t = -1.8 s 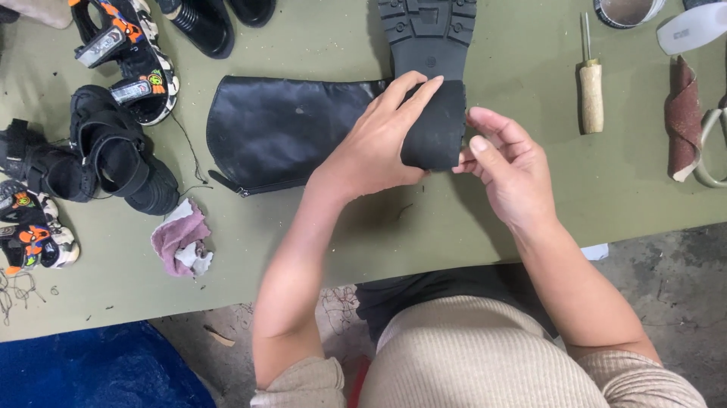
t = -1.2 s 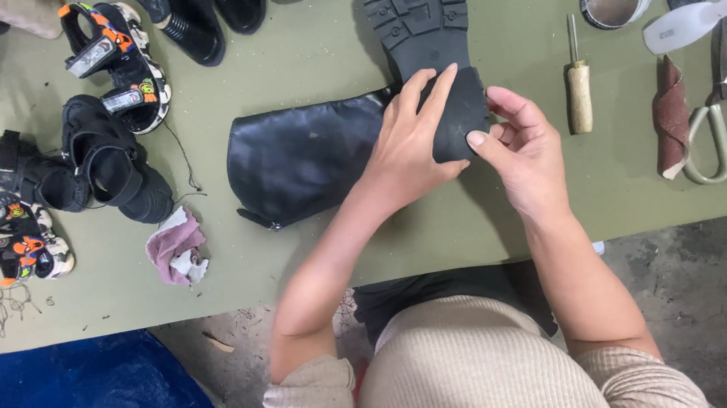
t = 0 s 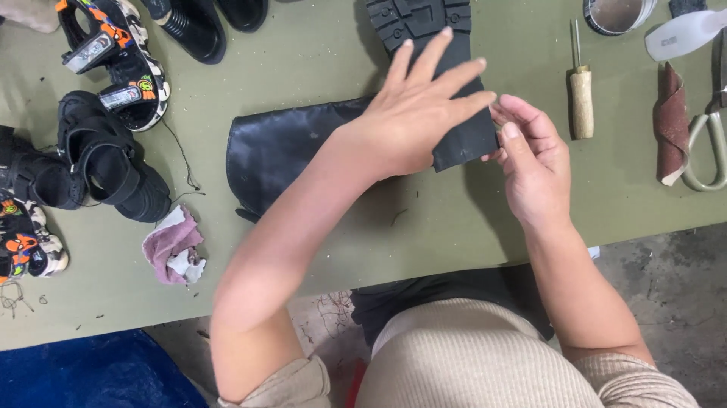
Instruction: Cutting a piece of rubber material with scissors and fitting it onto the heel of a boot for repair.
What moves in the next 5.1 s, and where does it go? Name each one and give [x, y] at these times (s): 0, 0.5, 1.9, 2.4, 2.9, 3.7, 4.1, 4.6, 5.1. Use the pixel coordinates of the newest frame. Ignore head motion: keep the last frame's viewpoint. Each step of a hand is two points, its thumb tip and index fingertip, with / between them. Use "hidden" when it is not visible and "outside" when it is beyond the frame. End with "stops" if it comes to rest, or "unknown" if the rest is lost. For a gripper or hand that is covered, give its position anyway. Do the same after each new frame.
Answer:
black rubber square: [462, 127] [462, 132] [454, 127] [444, 126] [448, 119] [452, 116] [455, 113] [468, 125] [476, 121]
left hand: [418, 133]/[488, 98] [462, 142]/[445, 90] [458, 170]/[419, 105] [435, 172]/[403, 94] [432, 169]/[401, 90] [425, 158]/[406, 88] [402, 141]/[427, 76] [413, 131]/[414, 74] [481, 185]/[451, 93]
right hand: [508, 127]/[502, 101] [507, 130]/[504, 102] [496, 140]/[494, 111] [488, 124]/[486, 103] [491, 121]/[494, 101] [502, 120]/[503, 99] [492, 124]/[498, 77] [493, 139]/[496, 129] [506, 142]/[518, 103]

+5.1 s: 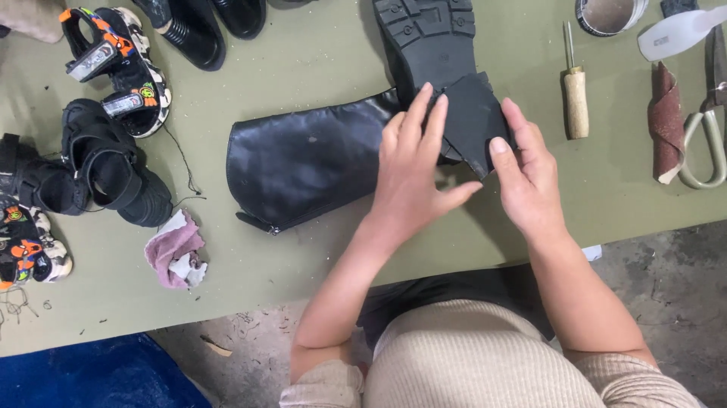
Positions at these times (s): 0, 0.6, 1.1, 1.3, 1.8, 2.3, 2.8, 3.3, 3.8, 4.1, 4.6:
black leather boot: [377, 113] [375, 112] [364, 110] [362, 110] [363, 110] [363, 106] [366, 107] [380, 110] [387, 112] stops
black rubber square: [469, 122] [464, 115] [436, 118] [433, 119] [435, 121] [439, 123] [449, 122] [490, 111] [504, 109] [494, 108] [496, 110]
large scissors with pale handles: [710, 113] [710, 113] [710, 113] [710, 113] [710, 113] [710, 113] [710, 113] [710, 113] [710, 113] [710, 113] [722, 99]
left hand: [475, 185]/[442, 95] [452, 169]/[437, 83] [415, 172]/[412, 92] [412, 174]/[408, 92] [416, 173]/[410, 95] [424, 177]/[417, 108] [418, 170]/[423, 106] [461, 149]/[473, 96] [475, 147]/[489, 96] [465, 147]/[475, 101] [455, 153]/[478, 101]
right hand: [499, 143]/[510, 104] [492, 147]/[500, 109] [464, 159]/[476, 116] [470, 152]/[471, 118] [470, 153]/[474, 116] [478, 150]/[477, 117] [486, 149]/[486, 115] [522, 131]/[520, 107] [524, 138]/[529, 109] [555, 143]/[560, 116] [713, 148]/outside

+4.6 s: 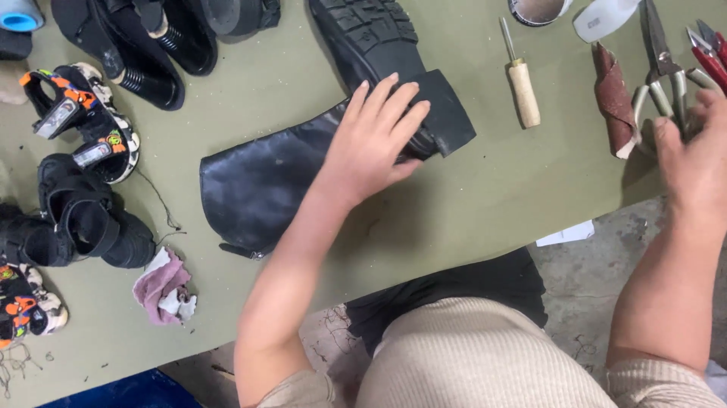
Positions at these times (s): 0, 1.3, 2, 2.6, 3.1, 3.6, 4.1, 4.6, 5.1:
black leather boot: [338, 125] [302, 139] [366, 107] [388, 79] [408, 54] [396, 73] [393, 77] [395, 80] [391, 84]
black rubber square: [443, 112] [375, 111] hidden hidden outside outside stops
large scissors with pale handles: [665, 70] [673, 159] [543, 118] [551, 59] [545, 55] [544, 76] [551, 71] [554, 66] [560, 61]
left hand: [414, 158]/[423, 107] [383, 154]/[345, 99] [417, 66]/[397, 36] unknown
right hand: [664, 118]/[697, 92] [633, 171]/[663, 142] [522, 176]/[531, 127] [498, 110]/[561, 40] [498, 103]/[555, 36] [503, 116]/[553, 69] [514, 100]/[561, 71] [497, 131]/[565, 53] [516, 110]/[568, 60]

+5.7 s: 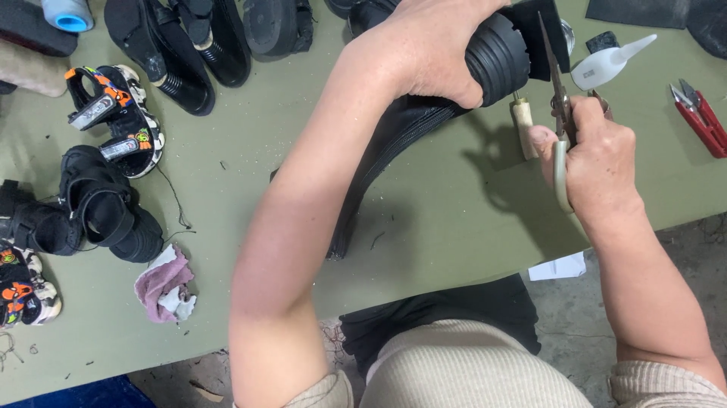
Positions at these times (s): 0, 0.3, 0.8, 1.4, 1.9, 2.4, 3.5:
black leather boot: [415, 112] [414, 113] [415, 114] [414, 123] [411, 126] [394, 138] [367, 175]
black rubber square: [538, 37] [543, 35] [534, 40] [538, 56] [543, 59] [524, 88] [441, 189]
large scissors with pale handles: [561, 111] [563, 105] [563, 101] [562, 109] [567, 110] [551, 134] [494, 203]
thin black rubber strip: hidden hidden hidden hidden hidden [550, 82] [491, 164]
left hand: [468, 99]/[520, 10] [467, 98]/[507, 20] [472, 99]/[516, 15] [477, 114]/[524, 13] [471, 118]/[516, 22] [443, 143]/[501, 53] [434, 173]/[451, 165]
right hand: [542, 123]/[568, 122] [526, 142]/[567, 109] [506, 161]/[574, 70] [532, 152]/[541, 103] [551, 141]/[544, 110] [536, 162]/[539, 146] [483, 254]/[475, 193]

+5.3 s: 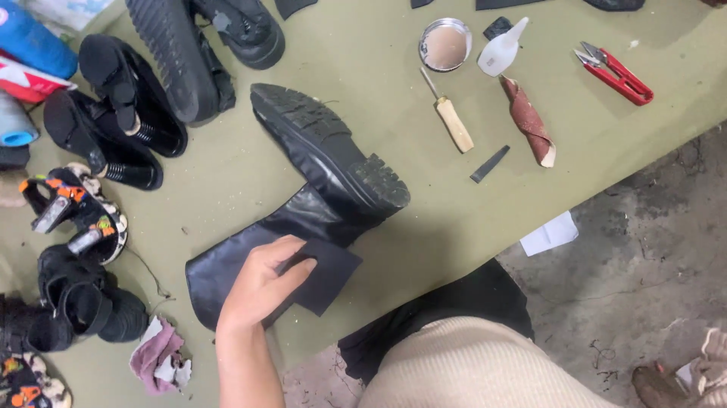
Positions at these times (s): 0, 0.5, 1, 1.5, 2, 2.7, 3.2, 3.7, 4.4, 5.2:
black leather boot: [312, 198] [312, 198] [312, 198] [302, 206] [265, 225] [258, 231] [262, 227] [259, 230] [262, 227] [318, 140]
black rubber square: [321, 275] [301, 285] [274, 258] [284, 255] [272, 270] [244, 286] [229, 279] [240, 255] [211, 256] [229, 257]
left hand: [307, 265]/[317, 265] [295, 276]/[302, 272] [267, 257]/[270, 247] [283, 249]/[282, 231] [269, 252]/[267, 234] [252, 289]/[247, 279] [247, 283]/[231, 273] [252, 250]/[247, 257] [223, 266]/[218, 267] [238, 247]/[246, 251]

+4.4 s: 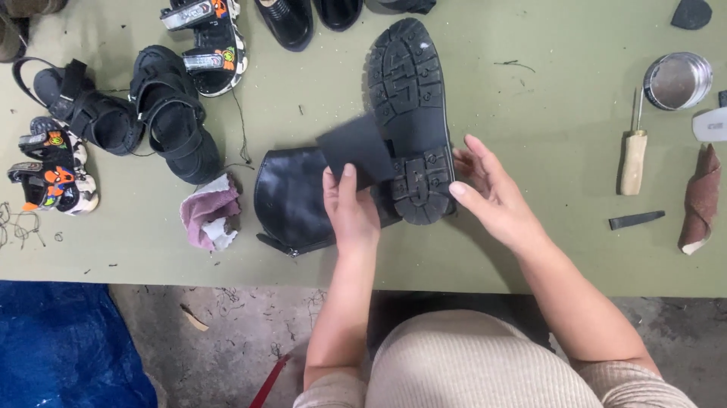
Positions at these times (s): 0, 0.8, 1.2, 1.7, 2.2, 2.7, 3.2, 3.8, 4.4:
black leather boot: [392, 153] [572, 107] [570, 68] [411, 112] [409, 98] [427, 99] [430, 107] stops
black rubber square: [356, 154] [389, 168] [366, 162] [343, 163] [387, 164] [406, 166] [310, 168] [331, 161] [326, 158]
rolled reddish-brown sandpaper: [701, 198] [701, 198] [701, 198] [701, 198] [701, 198] [701, 198] [701, 198] [701, 109] [670, 85]
left hand: [353, 170]/[345, 167] [386, 161]/[400, 170] [366, 162]/[378, 175] [342, 169]/[351, 160] [368, 172]/[381, 164] [382, 179]/[389, 190] [300, 186]/[301, 186] [320, 177]/[312, 174] [388, 180]/[363, 153]
right hand: [451, 191]/[468, 140] [694, 141]/[690, 104] [598, 177]/[681, 43] [449, 173]/[457, 121] [439, 159]/[445, 121] [489, 155]/[484, 134] [697, 176]/outside [697, 116]/[714, 111] [679, 104]/[668, 92]

